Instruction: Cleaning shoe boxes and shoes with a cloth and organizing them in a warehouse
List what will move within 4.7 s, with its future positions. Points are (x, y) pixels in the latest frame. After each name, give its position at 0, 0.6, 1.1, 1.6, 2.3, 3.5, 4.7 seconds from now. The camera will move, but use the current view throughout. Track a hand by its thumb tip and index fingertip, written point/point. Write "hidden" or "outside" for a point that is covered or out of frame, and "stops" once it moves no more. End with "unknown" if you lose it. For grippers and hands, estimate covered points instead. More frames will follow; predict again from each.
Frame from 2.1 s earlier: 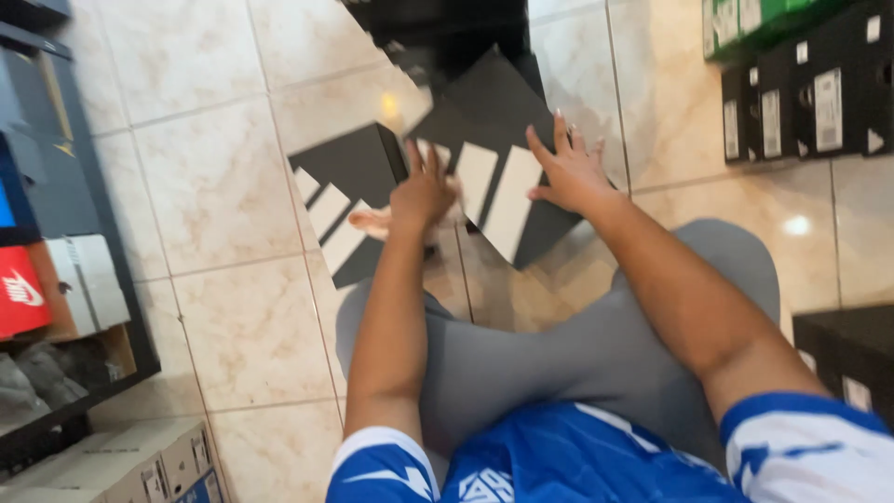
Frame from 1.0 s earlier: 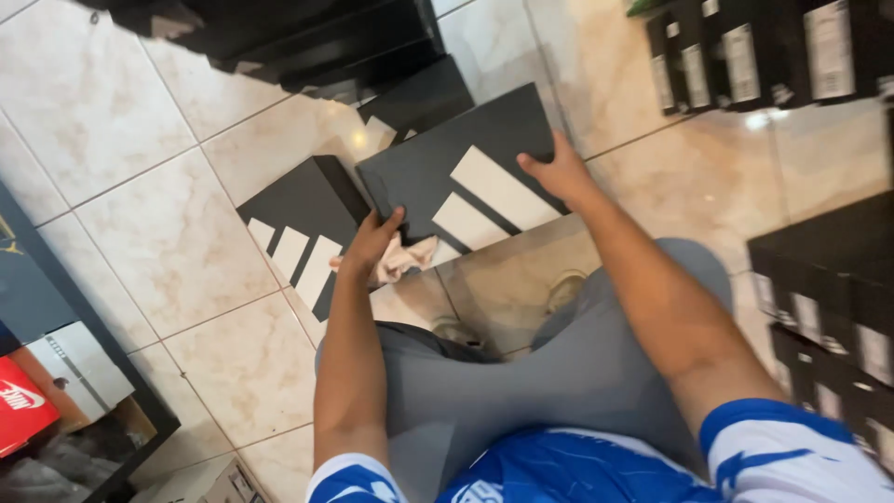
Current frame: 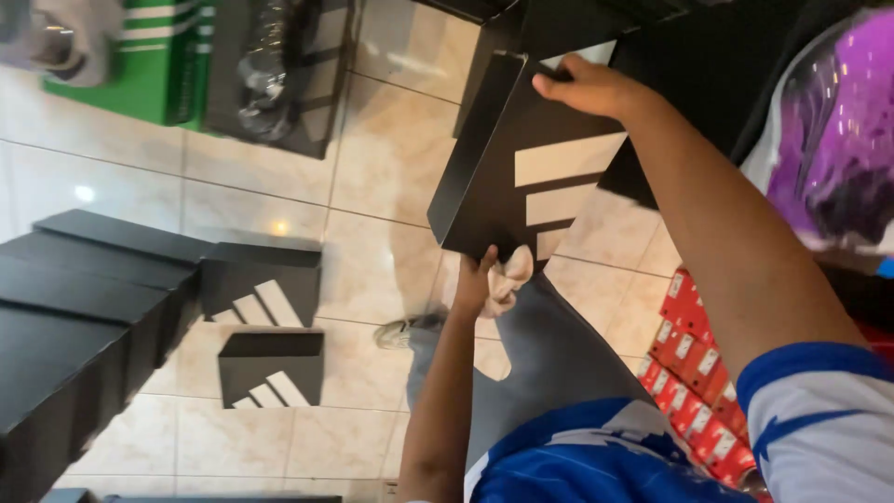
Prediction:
black shoe box with white stripes: (528, 161) (569, 72) (566, 75) (507, 169) hidden hidden hidden
black shoe box with white stripes: (261, 284) (261, 284) (261, 284) (261, 284) (254, 282) (291, 276) (288, 281)
pale pink cloth: (507, 279) (555, 200) (544, 211) (383, 321) (257, 304) (242, 307) (281, 286)
left hand: (493, 255)/(489, 246) (544, 169)/(537, 165) (544, 181)/(517, 183) (366, 309)/(370, 295) (293, 315)/(287, 315) (288, 321)/(281, 318) (290, 327)/(279, 325)
right hand: (541, 90)/(560, 86) outside outside (394, 342)/(370, 313) (278, 315)/(247, 297) (237, 311)/(223, 308) (300, 294)/(272, 293)

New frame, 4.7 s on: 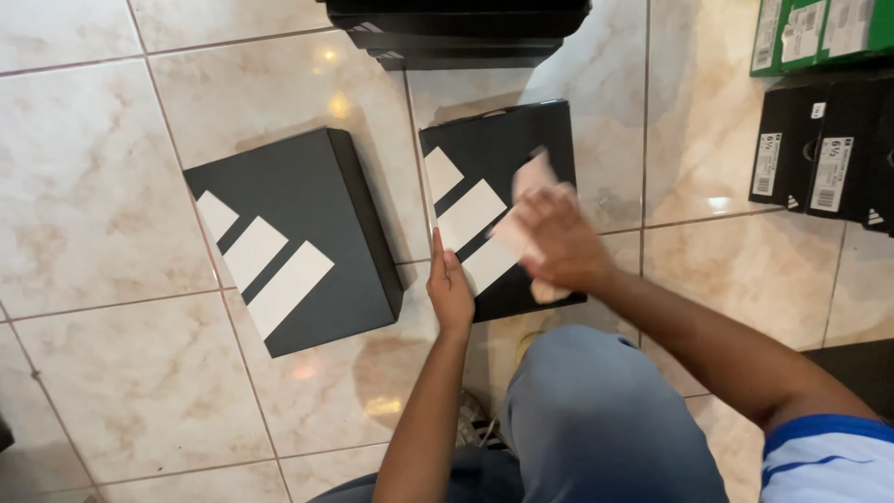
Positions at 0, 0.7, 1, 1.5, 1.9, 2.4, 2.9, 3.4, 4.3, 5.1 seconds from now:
black shoe box with white stripes: (503, 210) (500, 193) (507, 201) (505, 206) (488, 210) (525, 241) (534, 231) (538, 227) (530, 239) (576, 227)
pale pink cloth: (534, 217) (617, 253) (580, 282) (584, 196) (539, 139) (453, 157) (482, 158) (484, 207) (540, 301) (695, 189)
left hand: (448, 256)/(435, 230) (473, 261)/(447, 246) (515, 264)/(483, 259) (502, 281)/(486, 269) (452, 270)/(423, 247) (467, 275)/(445, 246) (462, 265)/(436, 234) (456, 193)/(455, 182) (522, 281)/(526, 254) (673, 211)/(674, 191)
right hand: (522, 252)/(515, 205) (602, 255)/(623, 235) (583, 273)/(590, 256) (572, 166)/(577, 159) (525, 140)/(536, 109) (438, 138)/(448, 126) (441, 227)/(438, 167) (539, 218)/(590, 160) (650, 202)/(643, 155) (755, 248)/(721, 223)

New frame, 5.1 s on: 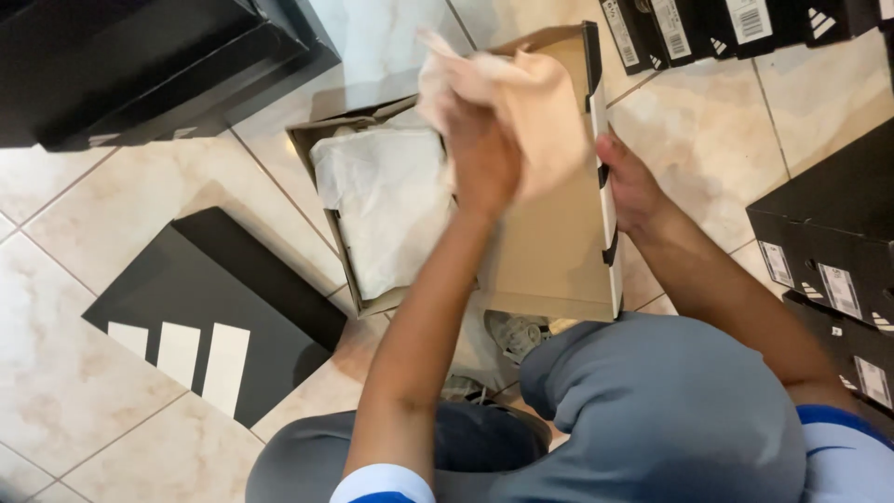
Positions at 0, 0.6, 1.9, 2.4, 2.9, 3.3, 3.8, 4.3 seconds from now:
black shoe box with white stripes: (461, 189) (454, 181) (385, 169) (401, 188) (464, 230) hidden hidden outside
pale pink cloth: (520, 112) (528, 138) (340, 248) (353, 279) (396, 407) outside outside outside
left hand: (510, 143)/(501, 123) (548, 169)/(538, 138) (325, 229)/(281, 211) (330, 233)/(302, 223) (360, 359)/(350, 318) outside outside outside
right hand: (601, 143)/(571, 128) (588, 117)/(563, 102) (484, 147)/(520, 89) (479, 170)/(496, 138) (612, 227)/(609, 167) unknown

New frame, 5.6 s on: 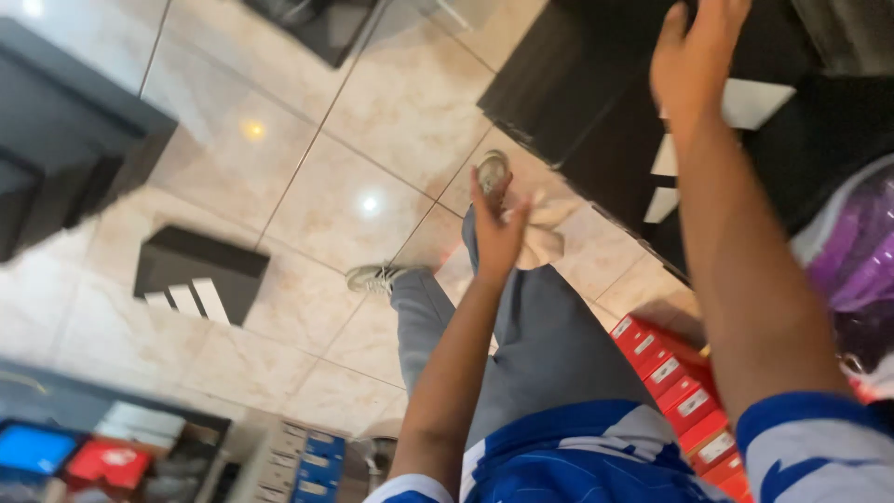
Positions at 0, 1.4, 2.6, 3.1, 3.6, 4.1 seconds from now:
black shoe box with white stripes: (200, 277) (207, 269) outside outside outside outside
pale pink cloth: (538, 235) (229, 253) outside outside outside outside
left hand: (529, 200)/(472, 169) (210, 295)/(214, 299) outside outside outside outside

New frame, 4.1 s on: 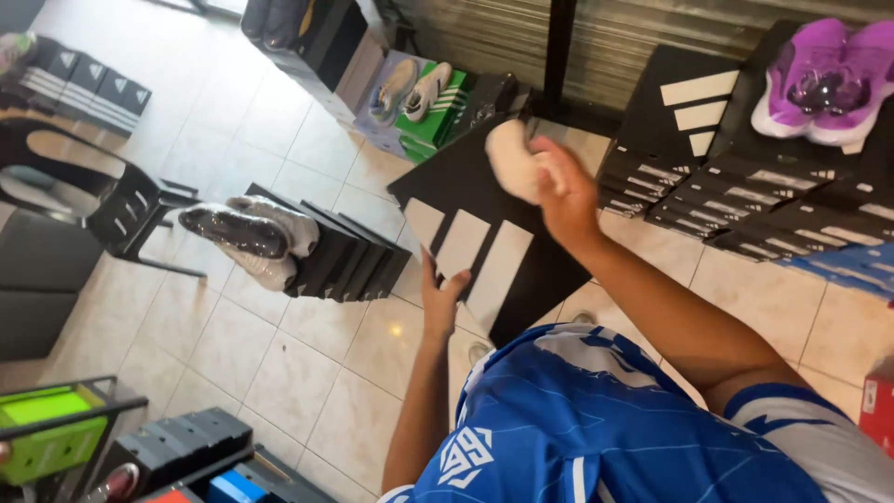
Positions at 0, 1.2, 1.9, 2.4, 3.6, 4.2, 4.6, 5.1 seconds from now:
black shoe box with white stripes: (492, 231) (455, 217) (573, 147) (658, 116) (605, 68) (607, 65) (626, 66) (682, 60)
pale pink cloth: (514, 159) (559, 221) (702, 162) (789, 163) (682, 58) (681, 84) (662, 165) (713, 131)
left hand: (467, 270)/(422, 246) (422, 262)/(419, 246) (569, 205)/(520, 197) (563, 149)/(558, 139) (487, 92)/(515, 103) (510, 104)/(527, 111) (555, 84)/(559, 72) (623, 77)/(623, 76)
right hand: (531, 174)/(529, 147) (557, 204)/(558, 172) (674, 205)/(714, 172) (761, 163)/(735, 175) (639, 105)/(675, 75) (649, 118)/(675, 99) (679, 144)/(693, 159) (717, 112)/(720, 122)

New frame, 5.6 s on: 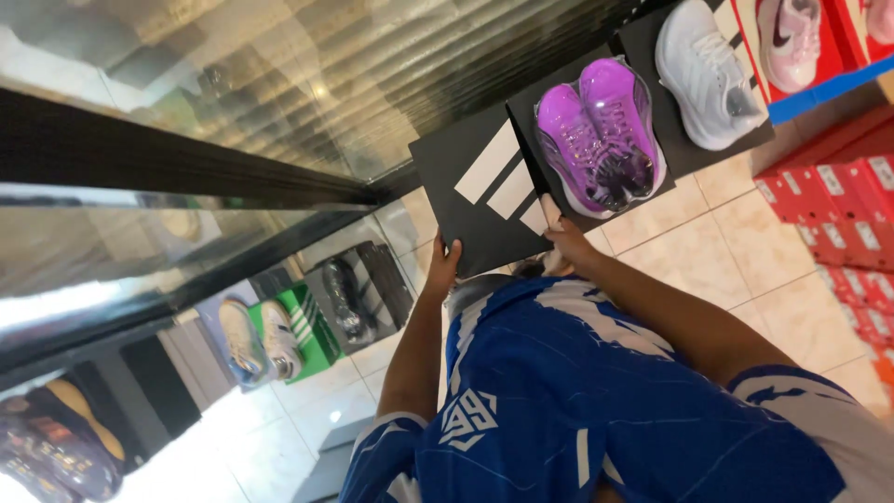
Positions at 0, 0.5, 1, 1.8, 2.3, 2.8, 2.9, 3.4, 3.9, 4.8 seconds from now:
black shoe box with white stripes: (482, 189) (456, 190) (418, 203) (423, 206) (421, 188) (471, 169) (464, 173) (461, 176) (465, 178) (482, 210)
pale pink cloth: (555, 235) (458, 238) (383, 237) (376, 191) (497, 254) (531, 266) (525, 260) (519, 244) (497, 223) (450, 301)
left hand: (459, 233)/(441, 222) (393, 210)/(405, 202) (338, 224)/(342, 223) (342, 223)/(346, 221) (373, 180)/(386, 173) (435, 176)/(428, 191) (433, 181)/(427, 193) (445, 193)/(414, 188) (450, 199)/(426, 185) (447, 303)/(425, 295)
right hand: (547, 230)/(553, 221) (461, 248)/(472, 222) (396, 264)/(378, 235) (381, 225)/(380, 192) (504, 235)/(496, 232) (537, 271)/(540, 242) (531, 265)/(536, 235) (516, 252)/(529, 217) (496, 234)/(508, 204) (447, 307)/(431, 302)

